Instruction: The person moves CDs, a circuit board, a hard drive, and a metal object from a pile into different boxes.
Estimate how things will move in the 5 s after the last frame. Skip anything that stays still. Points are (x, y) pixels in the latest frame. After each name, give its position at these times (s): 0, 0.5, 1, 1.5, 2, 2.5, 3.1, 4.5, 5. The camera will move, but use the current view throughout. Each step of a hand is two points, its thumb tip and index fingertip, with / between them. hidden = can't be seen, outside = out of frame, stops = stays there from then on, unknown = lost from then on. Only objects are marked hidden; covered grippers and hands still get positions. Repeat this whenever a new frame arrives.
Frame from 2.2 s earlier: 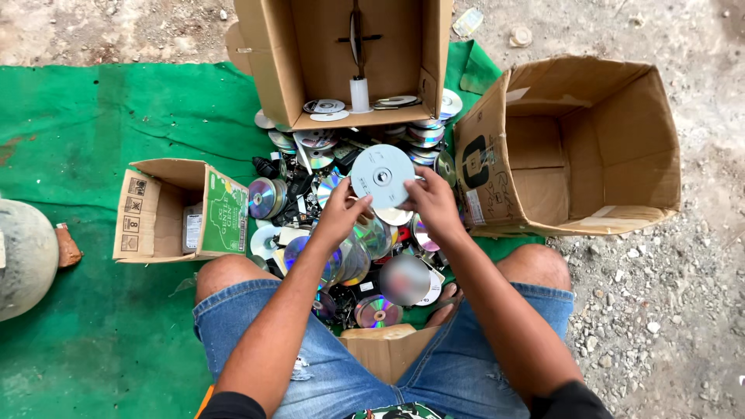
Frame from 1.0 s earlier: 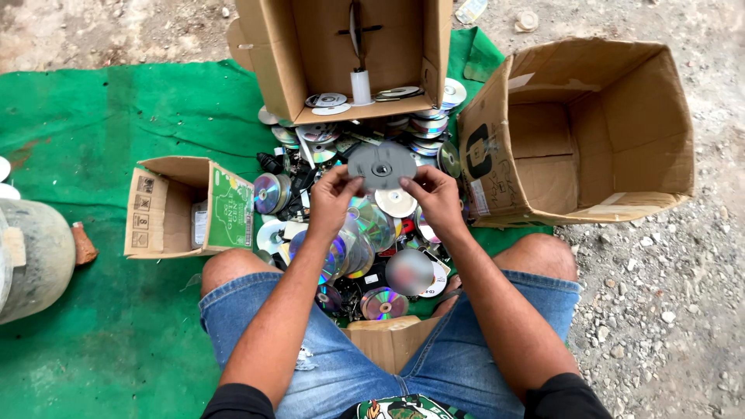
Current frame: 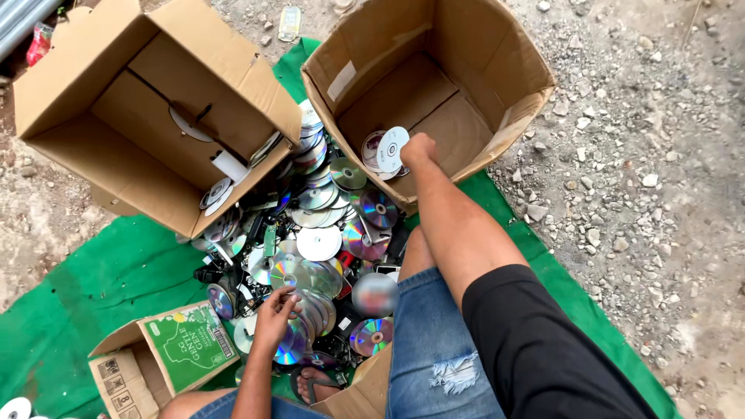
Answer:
pale blue-grey CD: (393, 149) (379, 157) hidden hidden hidden hidden hidden hidden hidden
white disc with faint print: (290, 340) (290, 340) (290, 340) (290, 340) (299, 324) (291, 297) (259, 261) (262, 241) (223, 203)
left hand: (294, 296)/(295, 288) (288, 293)/(288, 285) (238, 289)/(239, 277) (204, 285)/(206, 278) (196, 289)/(198, 282) (205, 287)/(207, 281) (241, 292)/(237, 279) (241, 275)/(237, 268) (214, 231)/(210, 229)
right hand: (410, 150)/(416, 146) (397, 138)/(395, 133) (274, 220)/(267, 213) (292, 352)/(277, 354) (306, 325)/(278, 311) (295, 312)/(276, 304) (279, 270)/(271, 254) (271, 259)/(265, 242) (275, 265)/(267, 254)

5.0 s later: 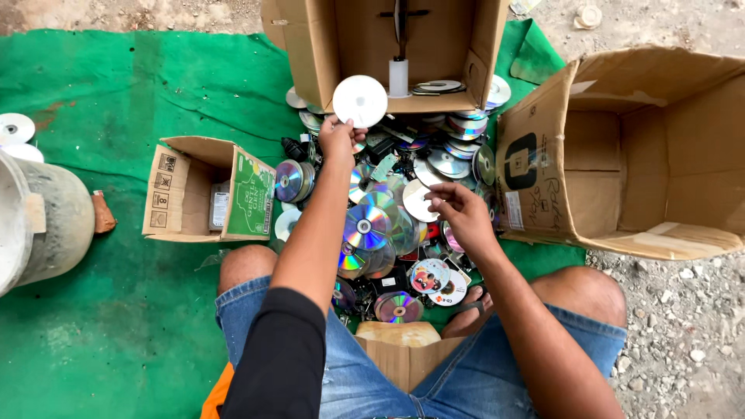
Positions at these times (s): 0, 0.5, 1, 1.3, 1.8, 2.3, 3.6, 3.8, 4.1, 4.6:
white DVD-R with red logo: (365, 226) (365, 226) (370, 226) (374, 214) (410, 194) (403, 205) (193, 191) (205, 202) (218, 202) (218, 207)
left hand: (349, 121)/(344, 116) (385, 189)/(368, 181) (381, 235)/(361, 204) (379, 209)/(374, 197) (424, 246)/(394, 197) (385, 193)/(386, 193) (181, 195)/(180, 188) (191, 202)/(192, 195) (201, 199)/(194, 194) (318, 175)/(309, 154)
right hand: (433, 202)/(431, 187) (432, 205)/(428, 192) (434, 209)/(431, 195) (432, 212)/(430, 199) (435, 193)/(425, 188) (424, 199)/(422, 190) (421, 214)/(420, 204) (415, 217)/(414, 209) (412, 223)/(411, 214) (411, 247)/(409, 233)

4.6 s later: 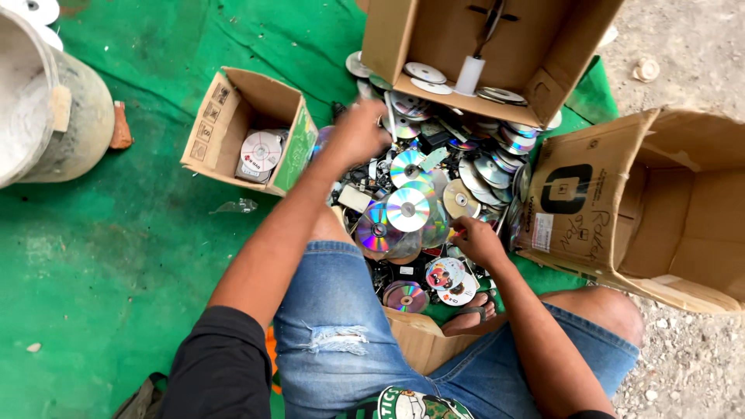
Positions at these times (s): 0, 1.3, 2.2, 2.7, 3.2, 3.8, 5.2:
yellow disc: hidden (473, 181) (487, 180) (491, 172) (495, 165) (502, 108) (503, 94)
left hand: (391, 147)/(387, 124) (448, 185)/(449, 188) (469, 178)/(467, 178) (464, 171)/(465, 162) (450, 173)/(447, 165) (443, 183)/(439, 180) (484, 200)/(488, 194)
right hand: (451, 241)/(451, 227) (503, 185)/(497, 180) (513, 189)/(515, 182) (509, 188)/(511, 184) (508, 189)/(509, 181) (496, 129)/(503, 126) (553, 219)/(548, 208)

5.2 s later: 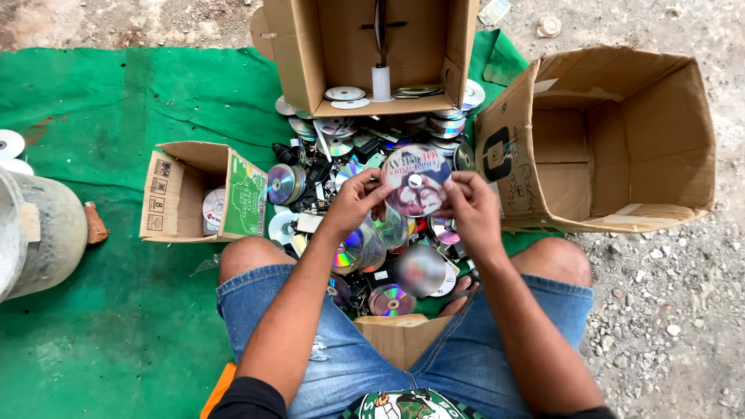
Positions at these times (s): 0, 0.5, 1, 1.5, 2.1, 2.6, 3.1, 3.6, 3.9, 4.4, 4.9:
disc with portrait label: (416, 180) (398, 171) (404, 185) (400, 161) (594, 91) (509, 165) (499, 163) hidden hidden hidden hidden
blue disc with cityscape label: (410, 198) (410, 198) (410, 198) (410, 198) (410, 198) (410, 198) (410, 198) (410, 198) (410, 198) (413, 194) (392, 156)
left hand: (389, 188)/(393, 182) (375, 176)/(380, 168) (387, 180)/(391, 181) (388, 181)/(384, 170) (389, 204)/(390, 197) (390, 217)/(391, 212) (394, 215)/(395, 209) (363, 184)/(363, 176) (356, 176)/(358, 171) (344, 170)/(346, 170) (372, 178)/(368, 163)
right hand: (451, 185)/(447, 178) (427, 175)/(424, 166) (429, 181)/(418, 177) (424, 172)/(428, 153) (603, 119)/(609, 114) (526, 171)/(532, 172) (525, 172)/(529, 169) (495, 117)/(492, 114) (419, 194)/(414, 184) (411, 205)/(407, 193) (422, 159)/(418, 156)

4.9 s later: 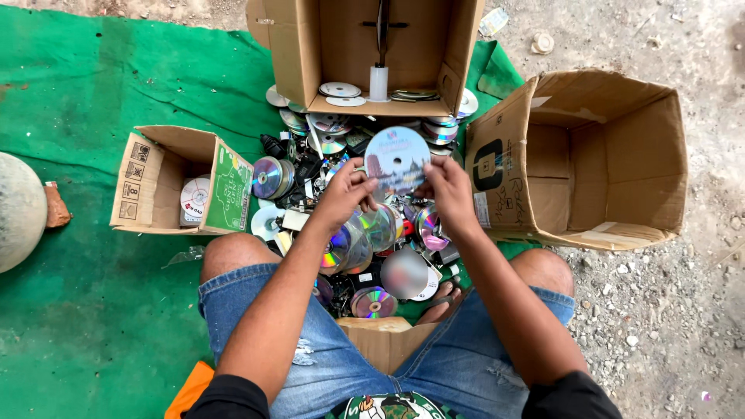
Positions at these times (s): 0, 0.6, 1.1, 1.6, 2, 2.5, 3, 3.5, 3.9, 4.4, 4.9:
blue disc with cityscape label: (397, 161) (391, 170) (387, 163) (353, 141) (153, 170) (194, 194) hidden hidden hidden hidden hidden
white disc with red Xpro lettering: hidden hidden (328, 243) (328, 243) (328, 243) (328, 243) (324, 237) (359, 208) (409, 186) (394, 176) (393, 197)
left hand: (376, 181)/(372, 165) (366, 185)/(368, 181) (364, 172)/(365, 170) (333, 156)/(332, 154) (142, 190)/(141, 185) (192, 189)/(168, 178) (215, 167)/(205, 155) (351, 190)/(347, 182) (388, 198)/(390, 176) (374, 187)/(368, 154) (375, 185)/(374, 182)
right hand: (427, 166)/(422, 162) (418, 178)/(415, 173) (415, 174)/(415, 167) (417, 175)/(411, 168) (417, 186)/(412, 181) (363, 238)/(360, 230) (318, 256)/(306, 244) (373, 217)/(373, 212) (440, 199)/(426, 193) (417, 187)/(407, 190) (408, 189)/(400, 176)

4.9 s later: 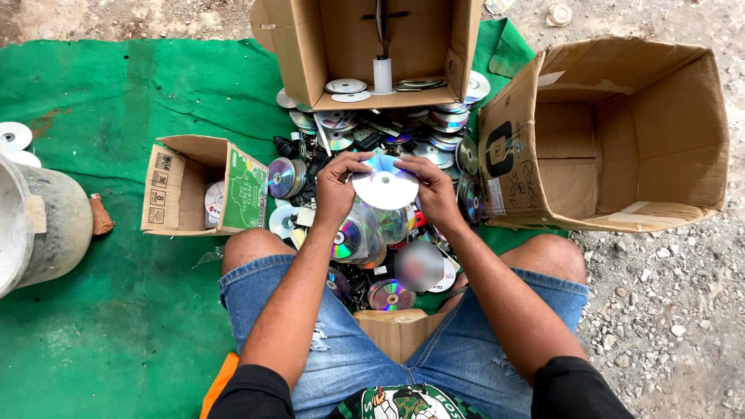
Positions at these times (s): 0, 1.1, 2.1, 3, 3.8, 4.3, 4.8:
white disc with red Xpro lettering: (385, 182) (417, 99) (412, 80) stops
off-white CD-R: hidden hidden (380, 198) (383, 167) (386, 157) (597, 82) (510, 167)
left hand: (373, 173)/(371, 170) (362, 170)/(362, 165) (361, 175)/(361, 170) (361, 167)/(359, 152) (365, 169)/(360, 152) (366, 195)/(369, 186) (366, 210)/(366, 203)
right hand: (407, 174)/(397, 161) (421, 111)/(421, 114) (380, 196)/(385, 195) (414, 178)/(413, 165) (411, 165)/(414, 158) (601, 112)/(605, 113) (524, 179)/(527, 181)

